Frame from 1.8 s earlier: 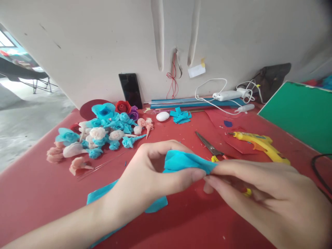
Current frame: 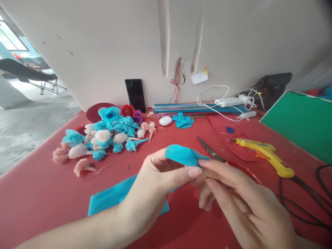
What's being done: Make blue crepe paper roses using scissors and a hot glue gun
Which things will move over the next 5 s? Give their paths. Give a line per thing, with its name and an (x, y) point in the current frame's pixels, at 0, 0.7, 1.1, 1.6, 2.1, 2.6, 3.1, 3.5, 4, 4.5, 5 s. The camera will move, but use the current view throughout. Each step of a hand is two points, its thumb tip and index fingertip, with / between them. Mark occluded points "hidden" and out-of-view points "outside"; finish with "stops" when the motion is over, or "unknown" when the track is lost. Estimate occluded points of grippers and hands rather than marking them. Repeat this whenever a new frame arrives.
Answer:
rolled blue crepe paper rose: (187, 156) (185, 155) (186, 156) (186, 162) (189, 171) (198, 175) (218, 202) (219, 207) (214, 204) (195, 185) (190, 181)
left hand: (205, 171)/(200, 178) (203, 167)/(196, 169) (203, 168)/(197, 177) (207, 171)/(204, 174) (212, 180)/(199, 180) (212, 189)/(210, 176) (218, 198)/(219, 181) (219, 199)/(221, 185) (221, 207)/(230, 180) (212, 202)/(214, 182) (207, 188)/(209, 185)
right hand: (203, 177)/(189, 155) (209, 181)/(197, 167) (208, 181)/(206, 158) (202, 181)/(195, 172) (211, 179)/(194, 173) (209, 180)/(197, 175) (211, 188)/(185, 186) (209, 188)/(199, 203) (215, 190)/(199, 189) (216, 194)/(203, 196) (214, 189)/(202, 183)

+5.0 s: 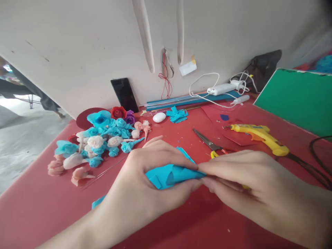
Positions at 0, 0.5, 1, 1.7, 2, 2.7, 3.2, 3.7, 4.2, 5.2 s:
rolled blue crepe paper rose: (183, 175) (182, 170) (183, 168) (183, 173) (182, 172) (181, 167) (182, 169) (181, 169) (182, 168) (180, 171)
left hand: (199, 180)/(200, 176) (194, 172)/(196, 171) (196, 165)/(196, 170) (193, 178)/(199, 173) (189, 171)/(196, 173) (185, 170)/(190, 163) (186, 171)/(196, 171) (185, 170)/(193, 173) (187, 172)/(192, 158) (190, 174)/(192, 175)
right hand: (207, 180)/(195, 175) (206, 179)/(199, 172) (209, 175)/(200, 172) (214, 175)/(199, 168) (210, 175)/(199, 171) (212, 162)/(202, 171) (211, 161)/(198, 169) (210, 160)/(197, 168) (210, 169)/(198, 173) (200, 171)/(194, 173)

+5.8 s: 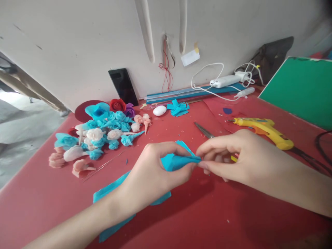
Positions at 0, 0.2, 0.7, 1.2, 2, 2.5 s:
rolled blue crepe paper rose: (179, 162) (180, 162) (180, 162) (181, 162) (181, 161) (177, 154)
left hand: (190, 164)/(192, 166) (190, 164)/(192, 165) (191, 164)/(190, 169) (192, 164)/(192, 170) (191, 165)/(192, 168) (186, 157)/(186, 159)
right hand: (203, 163)/(195, 165) (201, 161)/(195, 164) (203, 163)/(198, 167) (204, 163)/(199, 166) (203, 161)/(202, 166) (209, 135)/(205, 139)

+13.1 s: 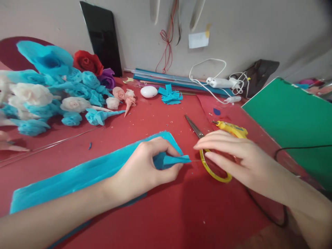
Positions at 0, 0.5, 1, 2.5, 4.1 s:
right hand: (209, 150)/(200, 152) (192, 159)/(190, 165) (200, 155)/(189, 158) (193, 164)/(186, 160) (207, 136)/(203, 136)

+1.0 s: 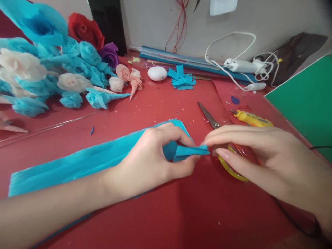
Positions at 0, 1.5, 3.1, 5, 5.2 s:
left hand: (197, 156)/(194, 156) (195, 154)/(193, 157) (199, 152)/(197, 151) (197, 155)/(203, 152) (198, 155)/(203, 152)
right hand: (223, 148)/(208, 150) (214, 158)/(204, 152) (233, 124)/(227, 124) unknown

